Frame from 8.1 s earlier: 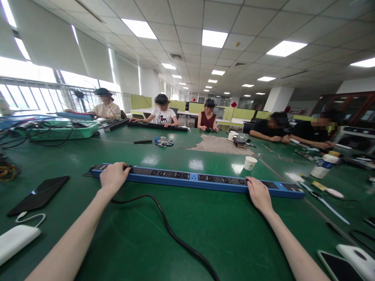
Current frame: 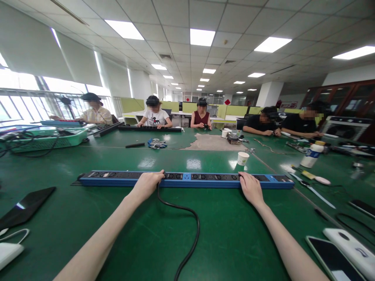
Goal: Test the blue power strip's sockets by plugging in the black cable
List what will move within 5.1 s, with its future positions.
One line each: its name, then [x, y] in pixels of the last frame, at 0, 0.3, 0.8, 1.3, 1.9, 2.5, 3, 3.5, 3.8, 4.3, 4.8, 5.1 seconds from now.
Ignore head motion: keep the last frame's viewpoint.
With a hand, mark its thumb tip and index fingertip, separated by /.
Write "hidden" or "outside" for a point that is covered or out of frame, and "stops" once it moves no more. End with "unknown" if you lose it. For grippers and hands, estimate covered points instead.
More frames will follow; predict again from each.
black power cable with plug: [193, 217] [197, 217] [197, 218] [208, 223] [219, 229] [220, 230] [217, 228] [217, 223] [224, 226] [234, 214] [230, 221] [228, 226]
right hand: [243, 178]/[239, 173] [243, 178]/[238, 173] [243, 178]/[239, 174] [243, 178]/[239, 173] [244, 179]/[239, 173] [243, 178]/[239, 173] [243, 178]/[239, 173] [224, 165]/[221, 163] [220, 169]/[220, 169] [218, 174]/[215, 171] [212, 177]/[209, 172] [212, 180]/[210, 176]

